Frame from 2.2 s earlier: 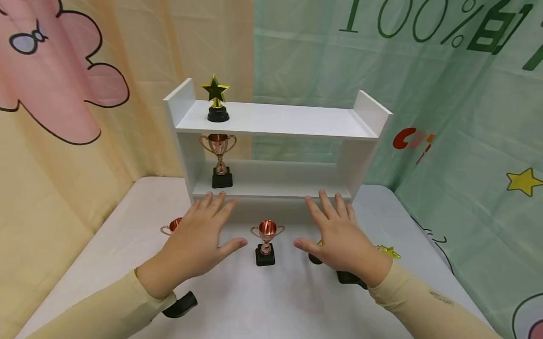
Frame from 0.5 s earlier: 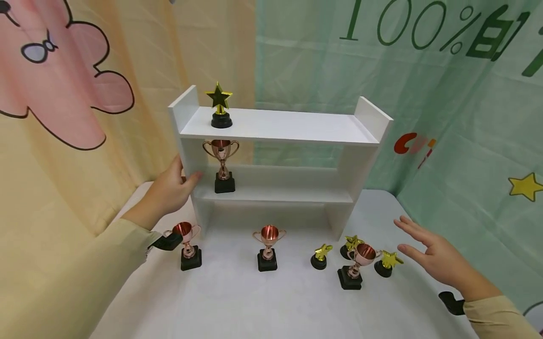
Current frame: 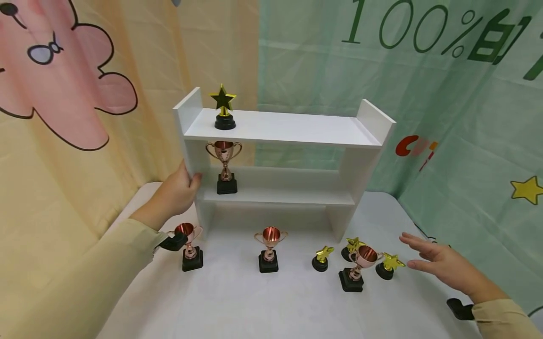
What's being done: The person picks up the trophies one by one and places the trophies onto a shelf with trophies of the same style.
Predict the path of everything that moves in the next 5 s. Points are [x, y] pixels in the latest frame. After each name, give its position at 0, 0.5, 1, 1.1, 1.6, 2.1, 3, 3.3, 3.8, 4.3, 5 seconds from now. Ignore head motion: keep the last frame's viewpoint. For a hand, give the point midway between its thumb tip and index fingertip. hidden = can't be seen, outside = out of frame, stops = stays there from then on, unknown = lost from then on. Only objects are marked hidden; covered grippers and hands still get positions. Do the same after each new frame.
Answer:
gold star trophy with black base: [389, 266] [389, 266] [389, 266] [388, 266] [386, 265] [389, 257] [383, 226] [371, 217] [347, 202] [320, 182] [285, 140]
right hand: [403, 251] [400, 259] [394, 263] [393, 263] [391, 261] [394, 252] [393, 222] [381, 213] [357, 199] [330, 179] [295, 133]

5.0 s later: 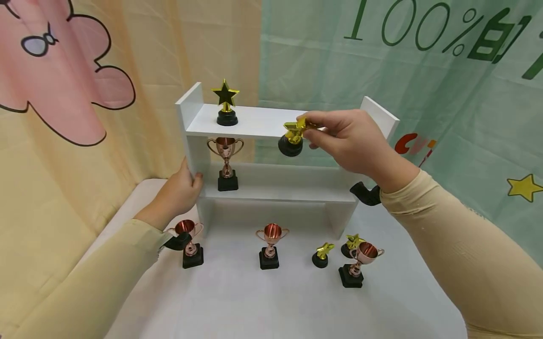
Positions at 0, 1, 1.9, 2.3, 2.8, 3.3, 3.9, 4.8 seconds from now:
gold star trophy with black base: [293, 137] [264, 113] stops
right hand: [300, 130] [265, 102] [261, 100] [260, 101] [259, 100] [260, 100] [260, 101] [265, 96]

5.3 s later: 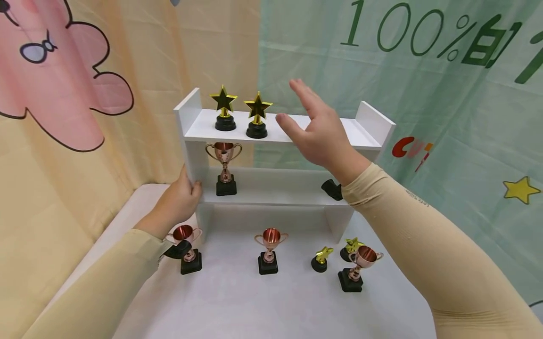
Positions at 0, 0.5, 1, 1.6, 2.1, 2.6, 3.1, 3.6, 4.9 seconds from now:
right hand: [282, 96] [299, 122] [322, 161] [344, 192] [333, 230] [349, 222] [363, 232] [353, 243] [356, 240]

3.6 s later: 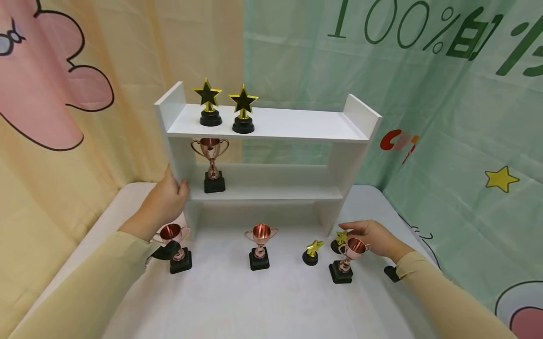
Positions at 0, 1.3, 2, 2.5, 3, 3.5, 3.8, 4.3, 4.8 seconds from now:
gold star trophy with black base: [340, 242] [343, 240] [343, 239] [345, 232] [344, 229] [346, 223] [344, 219] [341, 215] [335, 208]
right hand: [343, 236] [346, 233] [347, 232] [348, 226] [349, 220] [351, 214] [350, 211] [347, 205] [341, 198]

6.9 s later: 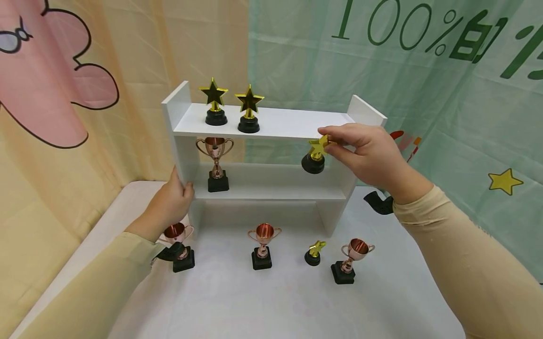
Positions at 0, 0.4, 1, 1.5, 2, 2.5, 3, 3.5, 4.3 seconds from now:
gold star trophy with black base: [316, 154] [309, 140] [304, 121] [295, 116] [286, 115] [284, 114] stops
right hand: [322, 141] [315, 125] [310, 105] [298, 99] [288, 97] [284, 94] stops

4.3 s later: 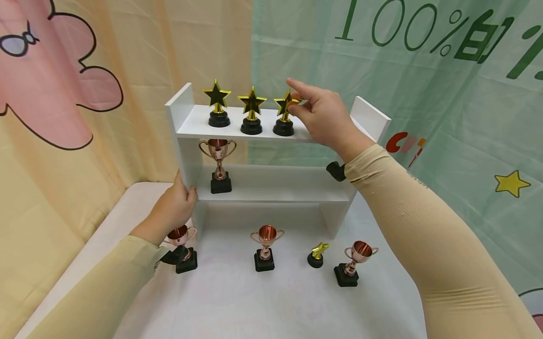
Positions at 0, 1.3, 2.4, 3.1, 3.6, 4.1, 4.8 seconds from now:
right hand: [286, 93] [312, 115] [317, 221] [314, 234] [325, 235] [320, 230] [318, 247]

